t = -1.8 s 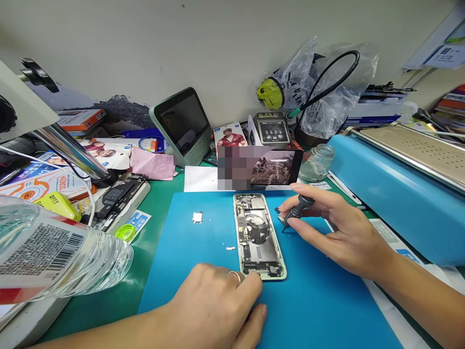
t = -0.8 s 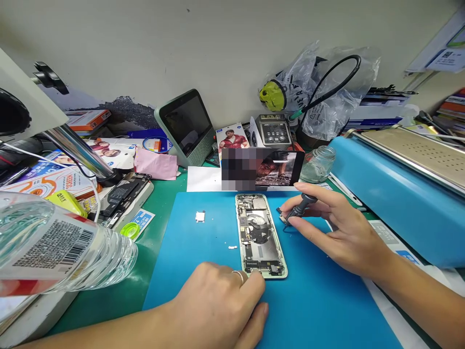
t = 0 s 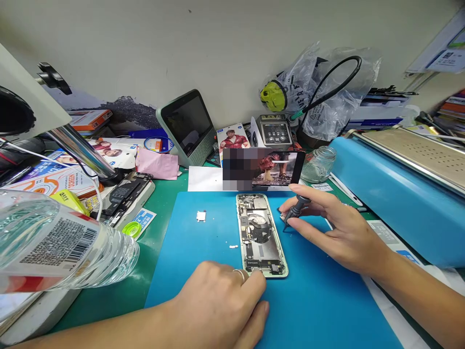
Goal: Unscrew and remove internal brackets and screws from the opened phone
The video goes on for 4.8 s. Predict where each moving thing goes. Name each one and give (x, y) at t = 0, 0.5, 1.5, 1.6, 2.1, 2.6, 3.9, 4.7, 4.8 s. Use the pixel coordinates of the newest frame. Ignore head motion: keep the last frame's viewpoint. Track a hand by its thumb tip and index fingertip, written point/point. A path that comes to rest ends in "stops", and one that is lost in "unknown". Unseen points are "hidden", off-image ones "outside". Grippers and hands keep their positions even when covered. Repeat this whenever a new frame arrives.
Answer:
left hand: (257, 297)/(252, 305) (258, 299)/(252, 306) (260, 299)/(251, 309) (260, 300)/(252, 310) (259, 300)/(260, 303) (261, 302)/(268, 292) (267, 307)/(273, 279) stops
right hand: (293, 217)/(288, 184) (293, 216)/(288, 184) (294, 215)/(297, 177) (294, 215)/(296, 178) (292, 219)/(299, 178) (293, 218)/(294, 183) stops

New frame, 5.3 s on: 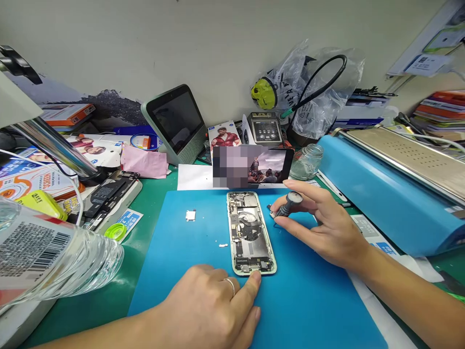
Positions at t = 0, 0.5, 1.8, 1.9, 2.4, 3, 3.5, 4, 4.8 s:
dark gray precision screwdriver: (286, 207) (288, 210) (292, 209) (296, 209) (275, 218) (265, 244) stops
left hand: (254, 302)/(261, 277) (253, 302)/(260, 277) (258, 307)/(255, 267) (258, 308)/(253, 267) (255, 308)/(249, 263) stops
right hand: (280, 217)/(282, 182) (281, 218)/(282, 187) (283, 217)/(291, 186) (286, 218)/(300, 186) (268, 223)/(284, 189) (262, 249)/(262, 227) (262, 253)/(262, 227) (263, 254)/(264, 226) (262, 251)/(260, 222)

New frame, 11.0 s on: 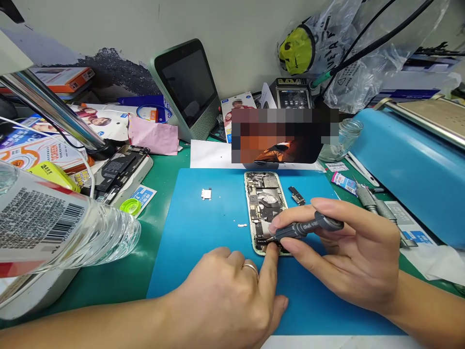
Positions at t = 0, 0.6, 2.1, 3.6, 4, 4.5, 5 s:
dark gray precision screwdriver: (302, 228) (303, 225) (294, 217) (280, 227) (277, 224) (277, 224) (274, 222)
left hand: (282, 292)/(270, 252) (284, 290)/(274, 245) (283, 295)/(268, 257) (281, 288)/(268, 262) (281, 287)/(266, 274) (282, 286)/(265, 275) (282, 292)/(262, 278)
right hand: (288, 237)/(307, 201) (287, 234)/(305, 198) (279, 226)/(294, 188) (273, 235)/(289, 203) (273, 232)/(282, 202) (271, 230)/(278, 202) (272, 230)/(277, 203)

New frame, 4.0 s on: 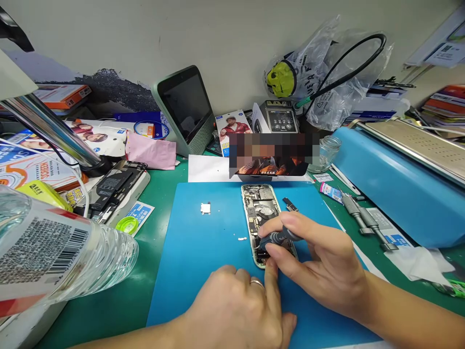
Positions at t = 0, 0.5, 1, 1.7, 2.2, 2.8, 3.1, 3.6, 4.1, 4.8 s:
left hand: (283, 301)/(268, 288) (283, 300)/(267, 290) (284, 305)/(264, 293) (286, 306)/(264, 296) (284, 306)/(264, 298) (286, 307)/(264, 301) (285, 306)/(264, 302) (287, 304)/(264, 299) stops
right hand: (273, 245)/(283, 219) (271, 243)/(279, 219) (272, 243)/(278, 220) (268, 245)/(274, 216) (266, 244)/(267, 219) (269, 243)/(273, 215) (267, 247)/(268, 221) (268, 244)/(269, 220) (271, 243)/(274, 210) (269, 242)/(271, 211)

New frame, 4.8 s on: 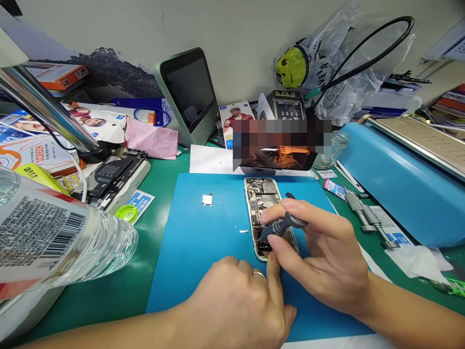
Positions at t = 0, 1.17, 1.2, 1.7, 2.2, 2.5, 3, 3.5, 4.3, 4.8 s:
dark gray precision screwdriver: (282, 225) (291, 223) (291, 223) (290, 225) (291, 222) (290, 222) (291, 219) (297, 216) stops
left hand: (286, 297)/(266, 288) (288, 302)/(276, 254) (288, 302)/(276, 254) (287, 302)/(273, 257) (292, 303)/(273, 260) (287, 297)/(269, 255) (283, 292)/(266, 253) (283, 294)/(270, 251) (284, 295)/(272, 250) (282, 296)/(266, 253)
right hand: (274, 235)/(282, 202) (278, 232)/(294, 193) (278, 232)/(294, 193) (278, 235)/(293, 196) (278, 232)/(296, 192) (279, 231)/(295, 190) (279, 228)/(291, 192) (286, 221)/(303, 184) (285, 221)/(301, 186) (283, 226)/(298, 188)

